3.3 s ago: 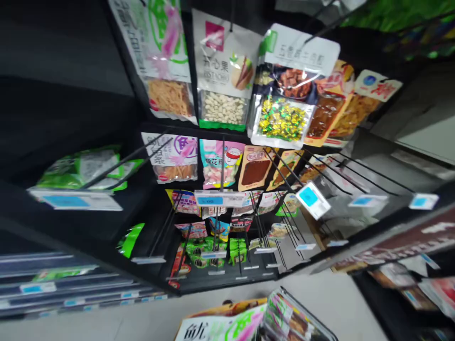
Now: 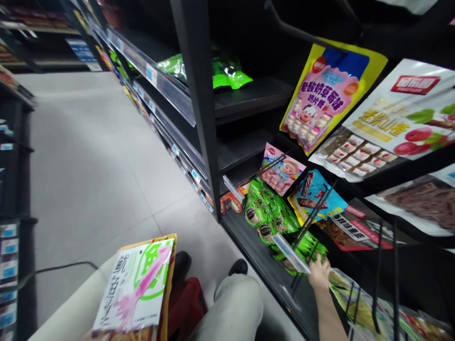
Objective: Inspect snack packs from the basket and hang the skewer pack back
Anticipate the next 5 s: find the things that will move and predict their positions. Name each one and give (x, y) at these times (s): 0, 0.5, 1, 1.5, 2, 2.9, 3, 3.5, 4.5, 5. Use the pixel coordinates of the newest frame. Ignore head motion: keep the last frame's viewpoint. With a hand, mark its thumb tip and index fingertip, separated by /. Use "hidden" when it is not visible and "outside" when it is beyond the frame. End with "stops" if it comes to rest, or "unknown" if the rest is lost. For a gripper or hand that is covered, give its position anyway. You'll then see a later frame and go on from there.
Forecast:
white shredded squid snack pack: hidden (151, 313) outside (155, 327) (135, 323) (157, 286) (156, 287) (155, 289) (151, 296) (208, 286)
yellow spicy skewer snack pack: hidden (187, 312) (165, 304) (139, 295) (106, 283) (112, 282) (111, 284) (112, 283) (113, 273) (146, 260)
right hand: (311, 267)/(310, 260) (316, 287)/(326, 288) outside (174, 340)/(194, 316) (163, 336)/(185, 294) (169, 302)/(181, 283) (168, 303)/(181, 283) (171, 303)/(184, 281) (172, 305)/(183, 281) (215, 290)/(225, 285)

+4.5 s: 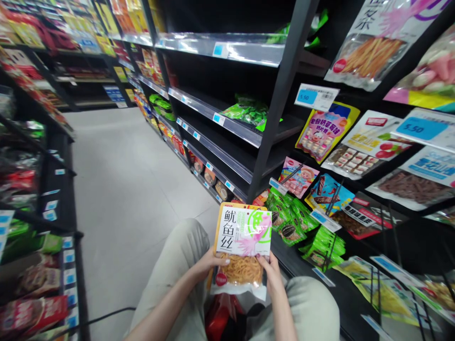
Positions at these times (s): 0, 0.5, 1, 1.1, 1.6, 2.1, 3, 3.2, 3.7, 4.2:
white shredded squid snack pack: (242, 252) (272, 252) (240, 243) (236, 243) (239, 252) stops
yellow spicy skewer snack pack: (217, 239) (227, 236) (214, 231) (211, 231) (225, 216) (239, 201) stops
left hand: (230, 264)/(235, 247) (223, 243)/(222, 238) (227, 248)/(232, 245) (227, 248)/(232, 242) (219, 243)/(235, 248) (229, 260)/(234, 248) stops
right hand: (258, 255)/(257, 246) (279, 250)/(282, 251) (222, 258)/(225, 245) (229, 256)/(234, 241) (253, 257)/(256, 251) stops

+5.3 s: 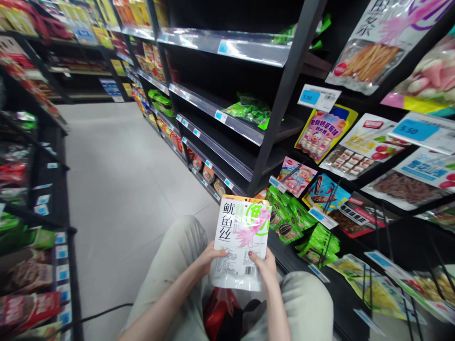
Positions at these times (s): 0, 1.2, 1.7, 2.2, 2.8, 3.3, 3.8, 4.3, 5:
white shredded squid snack pack: (240, 244) (255, 243) outside outside outside outside outside outside outside
yellow spicy skewer snack pack: (245, 199) hidden (233, 236) (234, 237) (233, 238) (233, 240) (237, 242) (235, 242) (232, 240)
right hand: (250, 252)/(253, 245) (267, 254)/(273, 249) outside outside outside outside outside outside outside

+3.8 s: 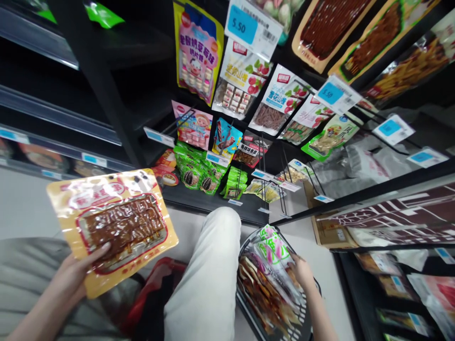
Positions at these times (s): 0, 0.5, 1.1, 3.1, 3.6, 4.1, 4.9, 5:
yellow spicy skewer snack pack: (116, 228) (117, 229) (109, 230) (122, 230) (125, 231) (136, 227) stops
left hand: (118, 249)/(116, 237) (118, 248)/(116, 237) (111, 250)/(107, 239) (122, 248)/(118, 238) (123, 249)/(120, 237) (120, 243)/(127, 235) stops
right hand: (292, 261)/(288, 254) (282, 261)/(280, 255) (278, 260)/(278, 263) (285, 246)/(285, 245) unknown

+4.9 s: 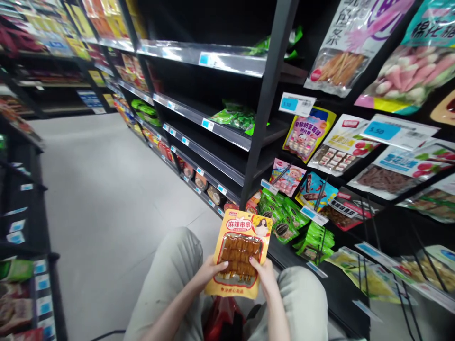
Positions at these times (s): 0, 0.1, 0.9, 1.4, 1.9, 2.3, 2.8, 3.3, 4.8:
right hand: (250, 258)/(248, 254) (250, 257)/(249, 253) (254, 256)/(254, 250) (254, 255)/(254, 250) (254, 255)/(254, 250) (256, 258)/(253, 250) (255, 260)/(252, 253) (247, 263)/(249, 256) (243, 271)/(243, 267)

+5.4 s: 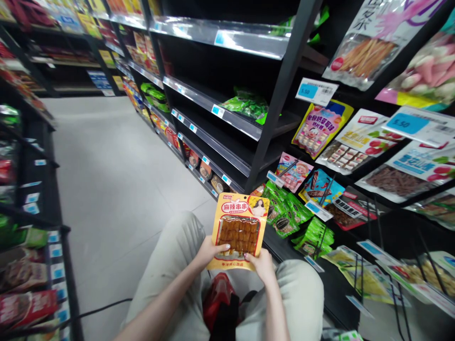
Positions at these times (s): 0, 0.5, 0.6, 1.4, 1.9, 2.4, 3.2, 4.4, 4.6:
yellow spicy skewer snack pack: (238, 232) (239, 233) (239, 233) (238, 233) (239, 231) (240, 232) (245, 225) stops
left hand: (230, 247)/(230, 240) (230, 247)/(230, 241) (230, 248)/(231, 241) (230, 247)/(230, 240) (230, 257)/(233, 240) (230, 258)/(232, 244) (231, 248)/(232, 242) (231, 248)/(232, 250) (232, 250)/(233, 246)

